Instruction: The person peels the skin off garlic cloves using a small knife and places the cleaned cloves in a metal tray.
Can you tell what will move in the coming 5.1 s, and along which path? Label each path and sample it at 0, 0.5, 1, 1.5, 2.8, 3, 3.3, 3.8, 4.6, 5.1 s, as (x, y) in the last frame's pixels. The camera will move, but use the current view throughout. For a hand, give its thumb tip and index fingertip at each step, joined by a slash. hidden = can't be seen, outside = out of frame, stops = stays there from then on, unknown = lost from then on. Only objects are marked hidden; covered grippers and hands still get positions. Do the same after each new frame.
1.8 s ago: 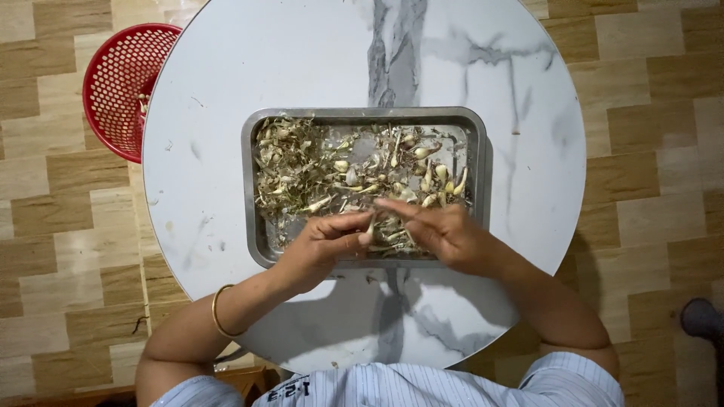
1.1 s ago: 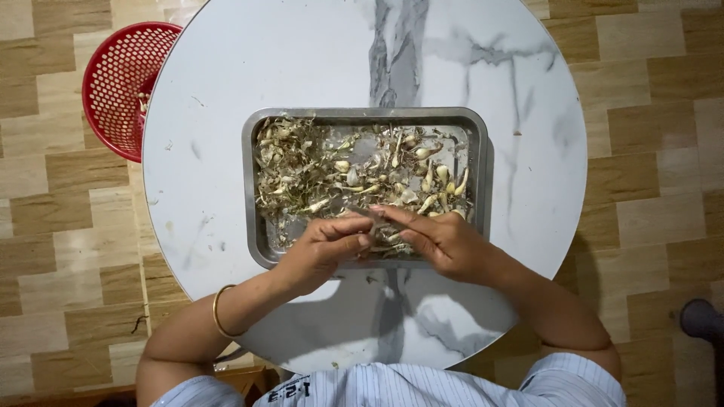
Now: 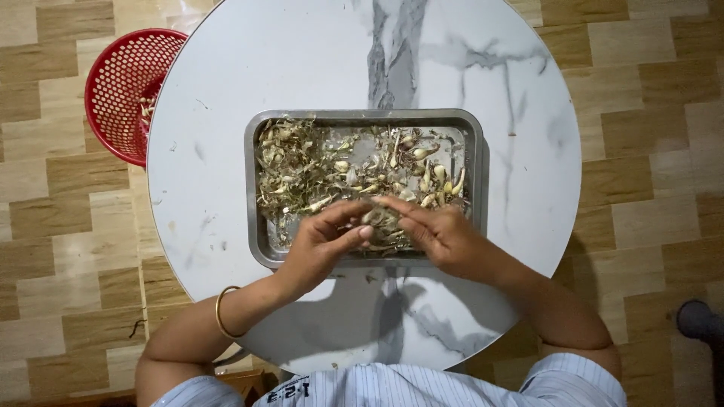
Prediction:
small knife with yellow handle: (390, 215) hidden hidden hidden (392, 196) (374, 211) (368, 218) (396, 192) (382, 197) (381, 180)
slender garlic clove: (369, 220) (365, 207) (367, 205) (360, 206) (359, 202) (359, 202) (361, 205) (361, 203) (361, 207) (359, 209)
left hand: (374, 233)/(378, 205) (358, 213)/(368, 206) (358, 211)/(371, 206) (355, 208)/(370, 206) (347, 217)/(361, 198) (350, 219)/(363, 200) (354, 220)/(368, 199) (348, 217)/(361, 199) (351, 220)/(364, 203) (350, 220)/(363, 209)
right hand: (404, 223)/(382, 199) (300, 333)/(266, 348) (296, 331)/(263, 344) (288, 349)/(247, 363) (398, 203)/(377, 178) (384, 224)/(369, 187) (385, 229)/(370, 187) (408, 206)/(386, 176) (397, 218)/(374, 185) (405, 210)/(389, 177)

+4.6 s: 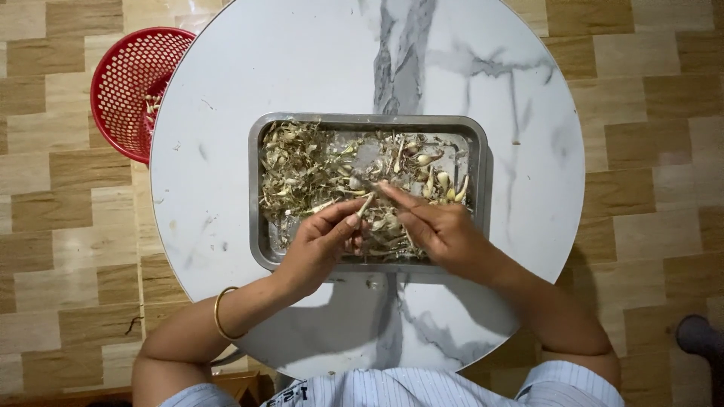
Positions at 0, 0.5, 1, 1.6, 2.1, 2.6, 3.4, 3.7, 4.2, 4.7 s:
small knife with yellow handle: (387, 197) (386, 180) (384, 185) (365, 223) (362, 224) (394, 207) (357, 216) (399, 180) (396, 178) (397, 188)
slender garlic clove: (365, 206) (364, 208) (364, 213) (364, 216) (364, 215) (365, 213) hidden hidden (344, 198) hidden
left hand: (355, 219)/(369, 202) (354, 218)/(368, 208) (363, 222)/(371, 209) (366, 237)/(371, 213) (367, 232)/(371, 217) (365, 227)/(373, 212) (370, 231)/(366, 255) (366, 271)/(389, 271) (340, 209)/(349, 188) (336, 218)/(346, 206)
right hand: (401, 218)/(380, 184) (409, 210)/(394, 177) (406, 213)/(391, 177) (387, 240)/(367, 203) (389, 241)/(365, 210) (404, 232)/(383, 194) (387, 237)/(369, 212) (422, 204)/(423, 223) (413, 202)/(401, 164) (407, 208)/(392, 188)

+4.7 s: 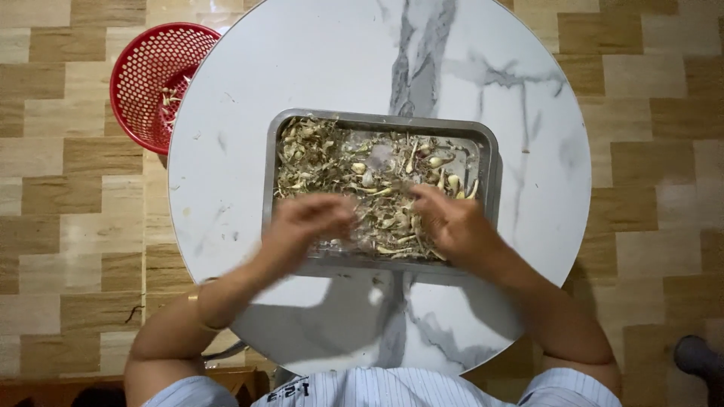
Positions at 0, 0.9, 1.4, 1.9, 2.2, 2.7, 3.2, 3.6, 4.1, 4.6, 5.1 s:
small knife with yellow handle: (409, 192) (420, 177) (420, 178) (416, 187) (409, 205) (398, 205) (395, 214) (393, 221) (425, 193) (419, 203) (417, 206)
plump garlic clove with stem: hidden hidden hidden hidden hidden hidden (380, 195) (385, 199) (392, 196) (358, 218) (363, 211)
left hand: (350, 218)/(359, 207) (352, 180)/(357, 176) (356, 159)/(350, 162) (327, 207)/(326, 197) (336, 208)/(341, 202) (360, 181)/(364, 177) (365, 208)/(382, 199) (371, 223)/(390, 214) (371, 220)/(392, 203) (359, 205)/(346, 215) (362, 215)/(347, 223)
right hand: (419, 212)/(405, 192) (432, 198)/(432, 170) (432, 197)/(423, 178) (429, 203)/(423, 193) (413, 224)/(395, 190) (414, 217)/(390, 195) (407, 228)/(394, 181) (410, 230)/(398, 184) (439, 200)/(413, 177) (437, 207)/(410, 187) (434, 208)/(405, 191)

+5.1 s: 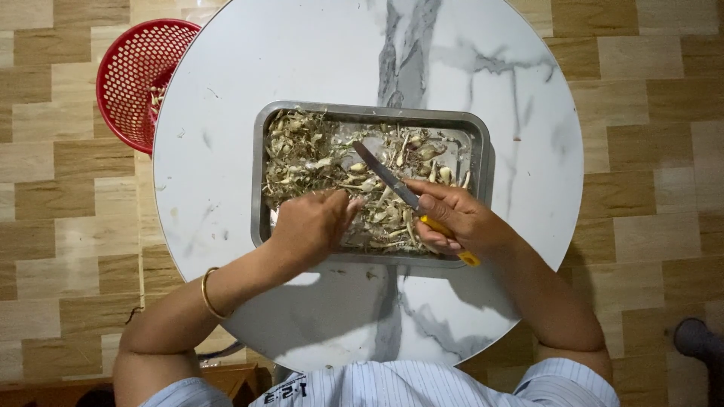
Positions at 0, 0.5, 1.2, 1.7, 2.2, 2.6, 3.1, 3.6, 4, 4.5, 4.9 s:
small knife with yellow handle: (409, 198) (416, 190) (398, 205) (409, 183) (410, 197) (414, 200) (410, 201) (375, 227) (383, 223) (400, 203) (400, 209)
plump garlic clove with stem: (355, 205) (378, 198) (375, 203) (373, 205) (372, 207) stops
left hand: (355, 209)/(340, 218) (367, 219)/(379, 206) (369, 224)/(380, 201) (366, 226)/(378, 205) (366, 228)/(379, 207) (369, 233)/(379, 214) (366, 230)/(378, 210) (374, 228)/(387, 203) (368, 230)/(377, 206) (375, 234)/(379, 205) (371, 238)/(375, 210)
right hand: (426, 199)/(397, 183) (427, 194)/(404, 172) (407, 220)/(384, 210) (424, 202)/(399, 177) (411, 221)/(394, 182) (418, 219)/(403, 180) (416, 216)/(402, 191) (394, 239)/(380, 190) (397, 233)/(380, 189) (411, 212)/(392, 181) (410, 224)/(391, 193)

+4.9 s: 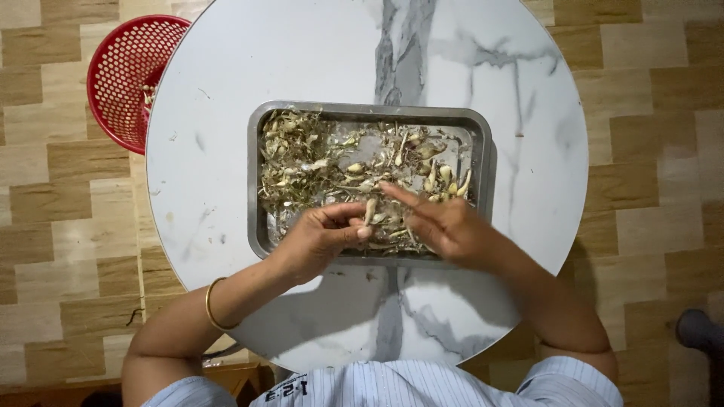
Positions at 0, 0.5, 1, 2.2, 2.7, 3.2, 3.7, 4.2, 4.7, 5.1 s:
small knife with yellow handle: (398, 207) (386, 228) (394, 212) (398, 210) (387, 222) (384, 224) (398, 185) (408, 206) (404, 213) (397, 213)
left hand: (370, 237)/(373, 208) (364, 231)/(371, 203) (366, 233)/(376, 208) (364, 235)/(378, 205) (362, 229)/(372, 204) (363, 234)/(375, 211) (362, 231)/(378, 205) (369, 223)/(384, 196) (366, 231)/(386, 212) (372, 226)/(388, 213)
right hand: (408, 222)/(389, 191) (404, 234)/(386, 189) (406, 224)/(381, 193) (409, 221)/(385, 194) (399, 232)/(379, 191) (400, 237)/(378, 198) (423, 205)/(397, 181) (421, 222)/(397, 179) (410, 229)/(389, 187) (410, 227)/(385, 191)

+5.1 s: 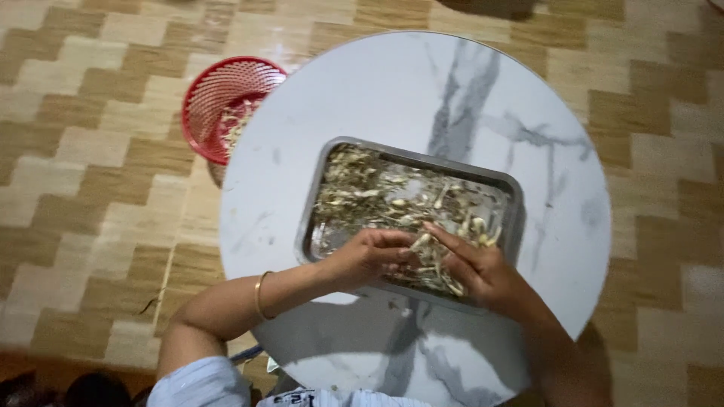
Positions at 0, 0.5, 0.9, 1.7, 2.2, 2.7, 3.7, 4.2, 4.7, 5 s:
small knife with yellow handle: (439, 249) (455, 236) (455, 238) (459, 232) (445, 242) (437, 245) (432, 254) (441, 256) (443, 252) (436, 258)
left hand: (413, 257)/(428, 249) (409, 254)/(425, 240) (407, 248)/(424, 236) (406, 247)/(425, 230) (404, 250)/(425, 231) (402, 252)/(425, 237) (408, 259)/(429, 256) (410, 256)/(419, 262) (409, 258)/(424, 260) (409, 268)/(429, 264)
right hand: (448, 263)/(431, 228) (462, 249)/(443, 219) (455, 252)/(444, 215) (460, 250)/(448, 207) (449, 258)/(435, 217) (444, 263)/(426, 226) (442, 267)/(426, 227) (441, 274)/(435, 222) (446, 275)/(436, 226) (449, 268)/(431, 236)

